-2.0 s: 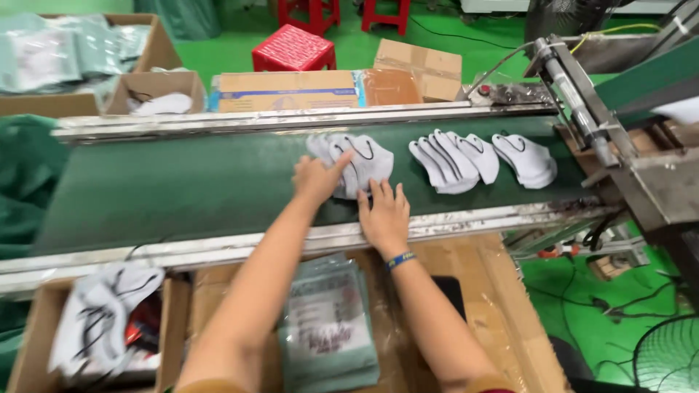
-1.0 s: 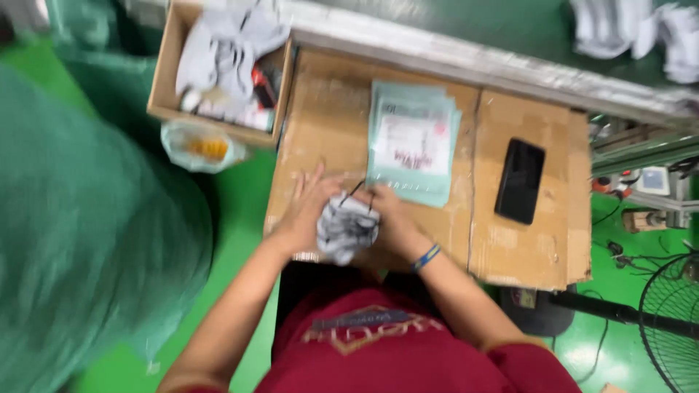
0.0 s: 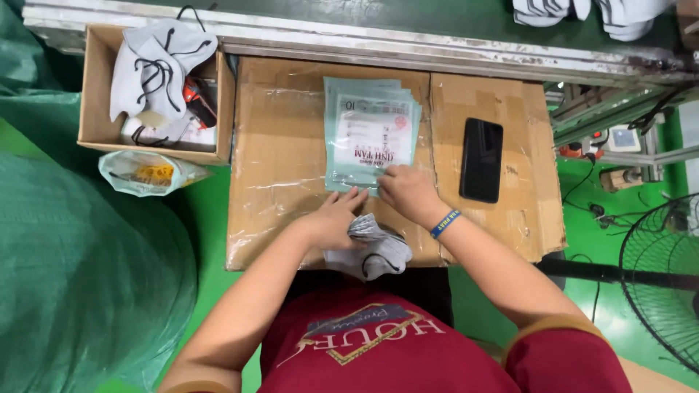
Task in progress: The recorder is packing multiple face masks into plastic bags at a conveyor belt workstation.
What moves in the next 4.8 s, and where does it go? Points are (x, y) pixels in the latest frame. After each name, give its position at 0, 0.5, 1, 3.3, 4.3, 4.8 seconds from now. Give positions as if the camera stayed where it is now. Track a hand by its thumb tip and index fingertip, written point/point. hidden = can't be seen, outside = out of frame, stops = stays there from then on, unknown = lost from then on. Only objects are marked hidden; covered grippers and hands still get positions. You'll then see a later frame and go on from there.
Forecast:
stack of grey face masks: (369, 247) (369, 245) (319, 189) hidden hidden hidden
stack of grey face masks: (543, 11) (543, 11) (543, 11) (543, 11) (423, 38) (328, 214)
mint-green printed plastic bag: (369, 142) (363, 136) (409, 146) hidden hidden hidden
left hand: (364, 249)/(371, 224) (351, 230)/(363, 210) (326, 182)/(325, 169) outside (430, 55)/(421, 13) (326, 225)/(316, 177)
right hand: (383, 189)/(382, 183) (370, 165)/(353, 158) (344, 177)/(348, 148) (525, 134)/(510, 129) (465, 80)/(455, 63) (337, 214)/(331, 172)

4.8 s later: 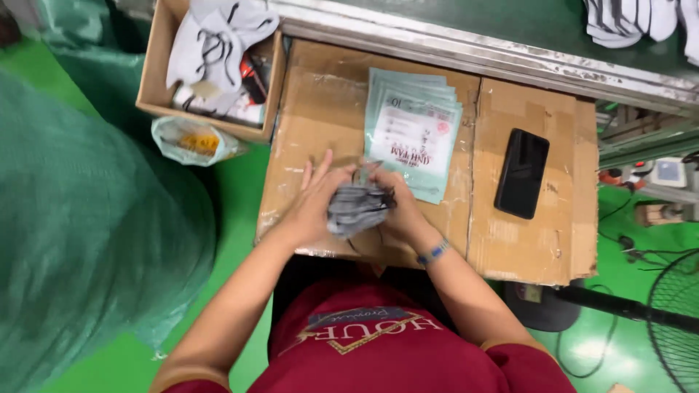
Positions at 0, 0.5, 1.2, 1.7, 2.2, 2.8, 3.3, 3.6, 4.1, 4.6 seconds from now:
stack of grey face masks: (356, 207) (348, 214) (357, 193) (404, 226) (389, 171) (431, 240) (431, 270) (424, 261) (449, 258) (457, 262)
mint-green printed plastic bag: (412, 142) (412, 142) (412, 142) (420, 115) (459, 145) (422, 232) (422, 254) (415, 246) (440, 246) (449, 250)
left hand: (353, 219)/(350, 169) (331, 209)/(346, 187) (340, 223)/(343, 202) (388, 236)/(402, 210) (369, 175)/(376, 159) (407, 237)/(421, 222) (399, 229)/(399, 207) (404, 227)/(400, 220) (419, 239)/(415, 215) (440, 228)/(439, 225)
right hand: (364, 208)/(365, 166) (365, 226)/(370, 178) (412, 179)/(411, 172) (411, 156)/(403, 145) (428, 155)/(424, 136) (405, 243)/(404, 209) (422, 227)/(418, 218) (423, 223)/(422, 219) (463, 217)/(461, 211) (456, 226)/(452, 219)

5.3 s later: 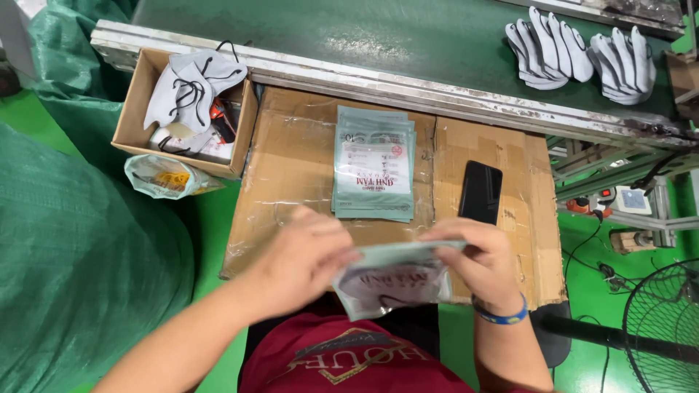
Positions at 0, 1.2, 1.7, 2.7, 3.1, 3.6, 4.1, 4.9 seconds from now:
stack of grey face masks: (544, 52) (544, 52) (544, 52) (336, 226) (343, 243) (330, 250) (371, 254) (381, 247)
mint-green printed plastic bag: (374, 169) (374, 169) (374, 169) (374, 169) (374, 169) (374, 169) (407, 158) (402, 161)
left hand: (355, 262)/(336, 260) outside (449, 50)/(413, 51) (335, 235)/(331, 187) (331, 252)/(333, 222) (334, 259)/(339, 230) (376, 261)/(385, 219) (380, 243)/(384, 213)
right hand: (432, 252)/(426, 242) (539, 177)/(535, 168) (510, 64)/(519, 64) (359, 240)/(348, 212) (345, 263)/(338, 227) (409, 214)/(399, 205) (410, 199)/(409, 189) (399, 176)/(395, 160)

